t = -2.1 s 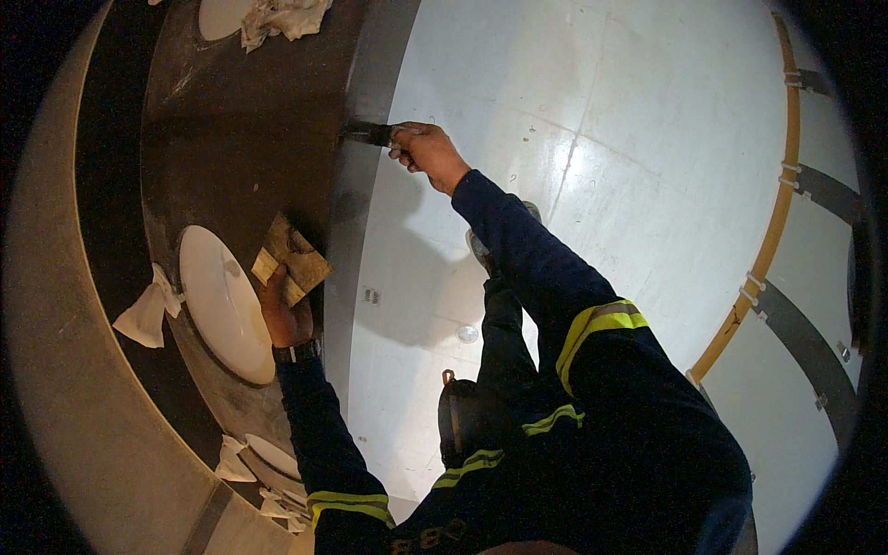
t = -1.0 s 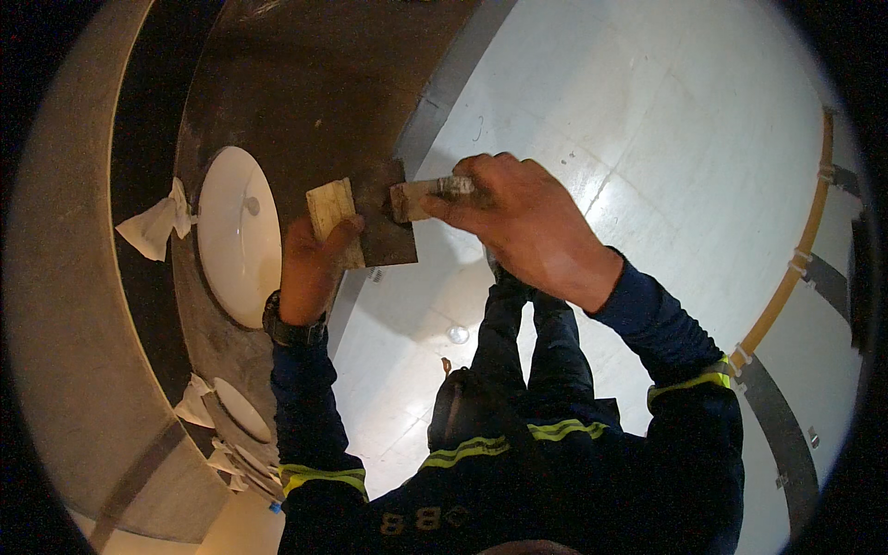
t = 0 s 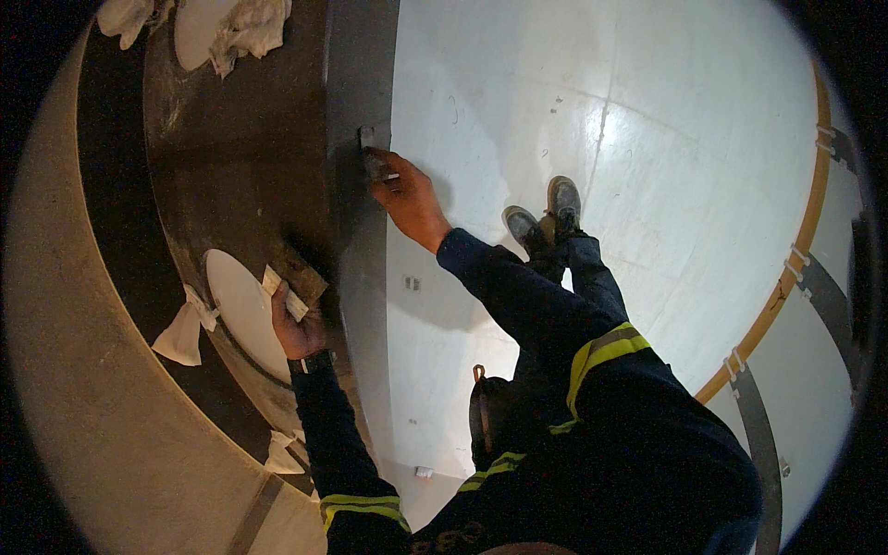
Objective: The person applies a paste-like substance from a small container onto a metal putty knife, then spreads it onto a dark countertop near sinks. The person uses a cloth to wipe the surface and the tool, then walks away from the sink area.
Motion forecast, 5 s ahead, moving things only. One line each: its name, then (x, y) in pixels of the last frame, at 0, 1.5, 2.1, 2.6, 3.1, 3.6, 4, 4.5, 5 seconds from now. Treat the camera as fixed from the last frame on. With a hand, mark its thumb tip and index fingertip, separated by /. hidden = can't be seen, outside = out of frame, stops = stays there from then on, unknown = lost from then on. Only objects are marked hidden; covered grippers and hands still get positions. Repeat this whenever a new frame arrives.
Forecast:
narrow putty knife: (376, 161) (381, 167) (371, 174) (373, 175) (395, 169) (373, 143) (371, 137) (425, 142) (412, 140)
right hand: (376, 185)/(379, 157) (389, 178)/(380, 161) (374, 199)/(370, 166) (372, 200)/(369, 167) (401, 189)/(389, 161) (402, 161)/(368, 145) (408, 151)/(379, 138) (437, 154)/(424, 137) (423, 154)/(414, 136)

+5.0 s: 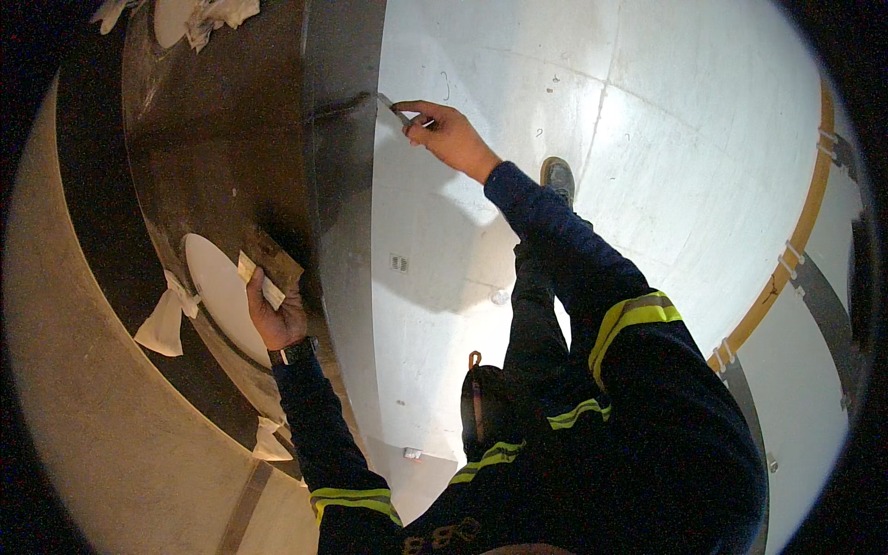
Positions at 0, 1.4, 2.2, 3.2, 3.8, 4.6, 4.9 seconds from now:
wide metal scraper with wooden grip: (271, 265) (272, 267) (275, 261) (274, 262) (274, 261) (363, 260) (293, 283)
narrow putty knife: (400, 114) (410, 97) (392, 94) (369, 95) (348, 99) (454, 205) (446, 172)
left hand: (257, 274)/(257, 256) (258, 273)/(261, 257) (258, 271)/(263, 257) (257, 271)/(263, 256) (256, 269)/(264, 257) (332, 272)/(334, 246) (287, 285)/(280, 260)
right hand: (411, 129)/(402, 110) (419, 98)/(414, 97) (401, 88)/(397, 96) (378, 87)/(376, 105) (352, 93)/(347, 101) (465, 221)/(436, 196) (464, 182)/(451, 177)

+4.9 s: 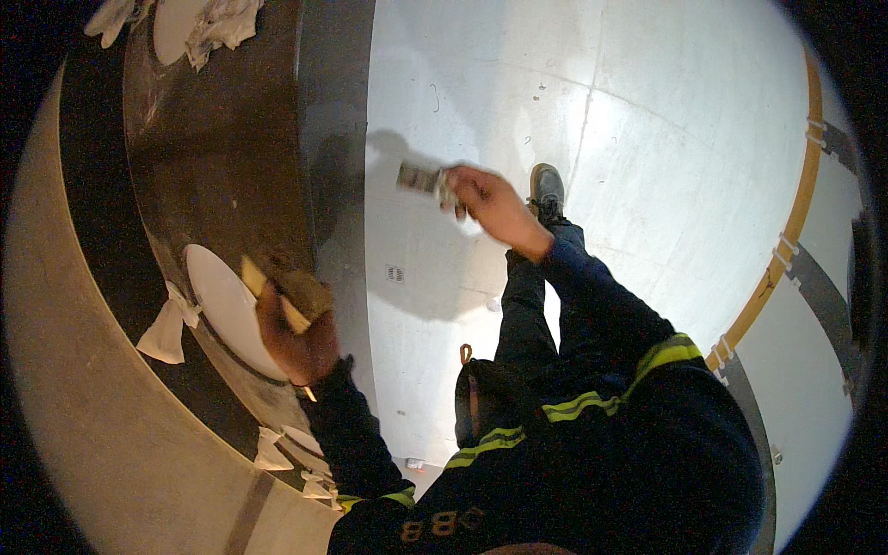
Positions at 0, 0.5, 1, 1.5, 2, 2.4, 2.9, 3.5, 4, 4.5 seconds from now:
wide metal scraper with wooden grip: (290, 290) (276, 280) (275, 269) (274, 268) (271, 275) (272, 274) (273, 272) (275, 271) (279, 260) (329, 329)
narrow putty knife: (433, 182) (400, 131) (366, 129) (339, 145) (372, 136) (340, 139) (346, 136) (376, 149) (365, 167) (369, 335)
left hand: (285, 292)/(277, 268) (263, 281)/(264, 269) (263, 279)/(265, 266) (256, 277)/(266, 265) (258, 281)/(259, 264) (259, 280)/(258, 263) (259, 280)/(261, 263) (265, 280)/(264, 265) (265, 273)/(269, 255) (326, 348)/(322, 311)
right hand: (450, 190)/(438, 186) (411, 128)/(409, 135) (371, 135)/(372, 135) (353, 141)/(351, 141) (379, 132)/(375, 136) (348, 134)/(345, 141) (357, 125)/(347, 132) (396, 155)/(381, 149) (368, 187)/(365, 154) (400, 349)/(366, 320)

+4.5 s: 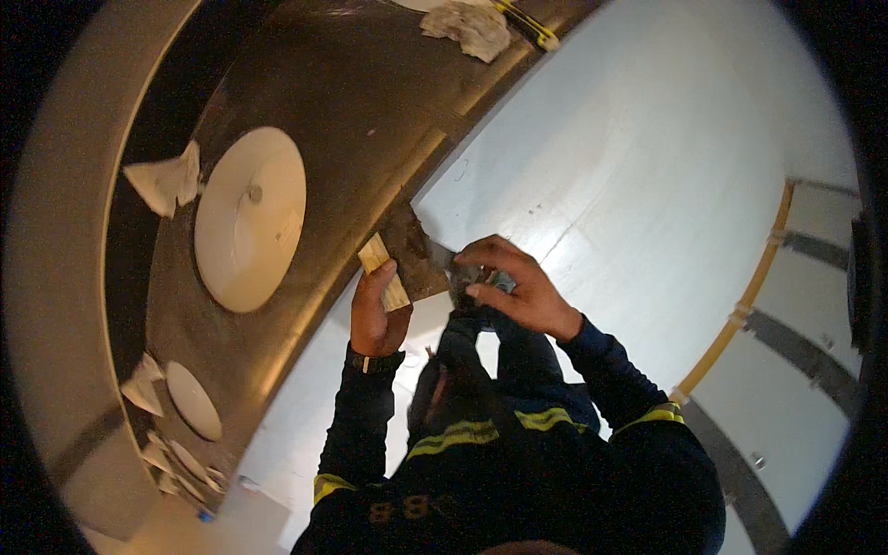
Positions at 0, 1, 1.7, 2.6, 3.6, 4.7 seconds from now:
wide metal scraper with wooden grip: (402, 257) (355, 339) (341, 243) (502, 361) (566, 364) (568, 362)
narrow putty knife: (459, 266) (458, 57) (347, 4) (364, 58) (350, 79) (385, 96)
left hand: (396, 268)/(399, 242) (349, 354)/(344, 342) (331, 278)/(325, 273) (528, 365)/(504, 372) (576, 368)/(569, 368) (578, 366)/(569, 367)
right hand: (477, 285)/(466, 255) (487, 57)/(463, 47) outside (391, 35)/(365, 53) (362, 76)/(337, 76) (411, 81)/(381, 95)

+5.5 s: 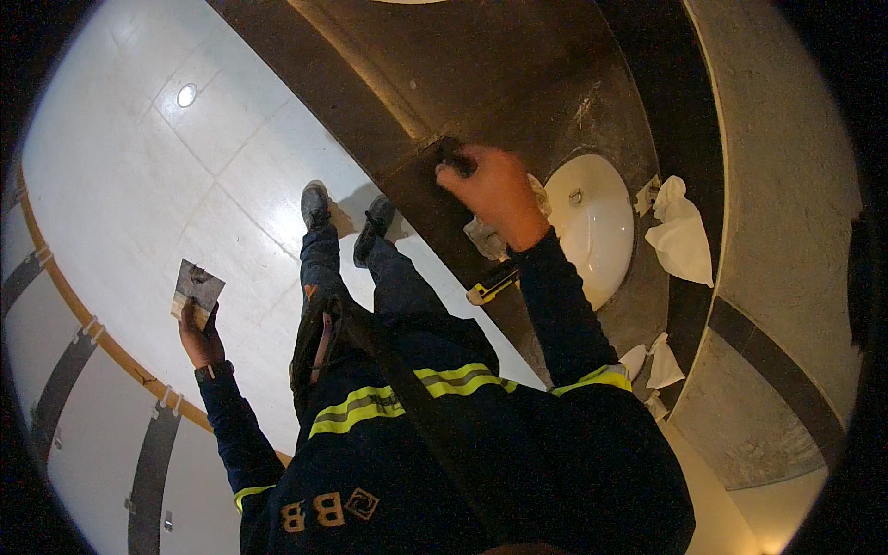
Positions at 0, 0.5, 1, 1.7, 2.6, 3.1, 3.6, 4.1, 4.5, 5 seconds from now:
narrow putty knife: (457, 158) (451, 156) (416, 192) (425, 201) (423, 187) (417, 221) (441, 185) (414, 174) (431, 150) (465, 130)
right hand: (444, 171)/(463, 157) (436, 169)/(455, 152) (404, 209)/(422, 185) (432, 228)/(426, 195) (413, 202)/(431, 174) (412, 238)/(418, 201) (445, 212)/(443, 180) (451, 187)/(415, 179) (456, 164)/(434, 154) (492, 145)/(472, 132)

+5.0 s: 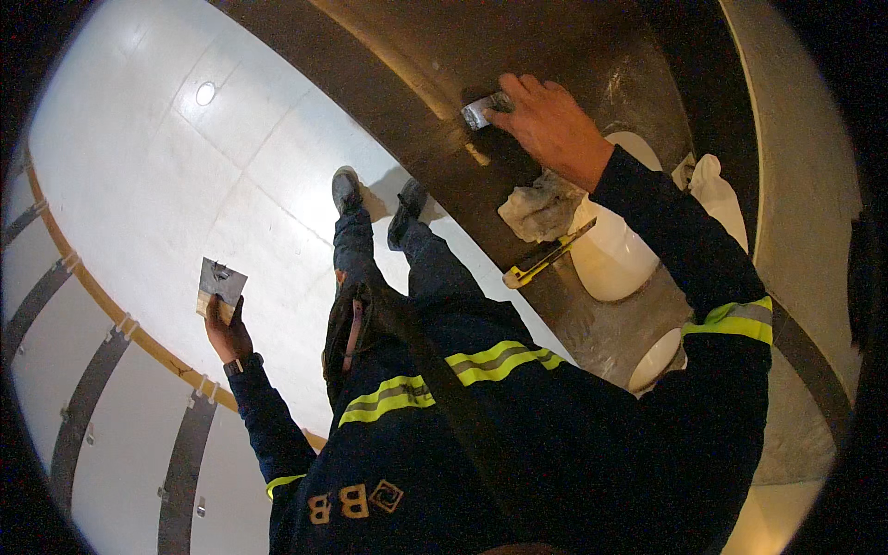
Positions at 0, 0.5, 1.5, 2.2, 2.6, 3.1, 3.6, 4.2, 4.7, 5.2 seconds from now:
narrow putty knife: (488, 108) (536, 79) (509, 131) (528, 91) (478, 129) (435, 166) (547, 96) (565, 77) (503, 106) (555, 81)
right hand: (519, 123)/(496, 109) (553, 105)/(533, 79) (508, 146)/(519, 125) (530, 92)/(540, 74) (470, 139)/(479, 116) (432, 182)/(439, 163) (558, 115)/(554, 87) (566, 92)/(567, 81) (512, 130)/(510, 112) (572, 101)/(556, 67)

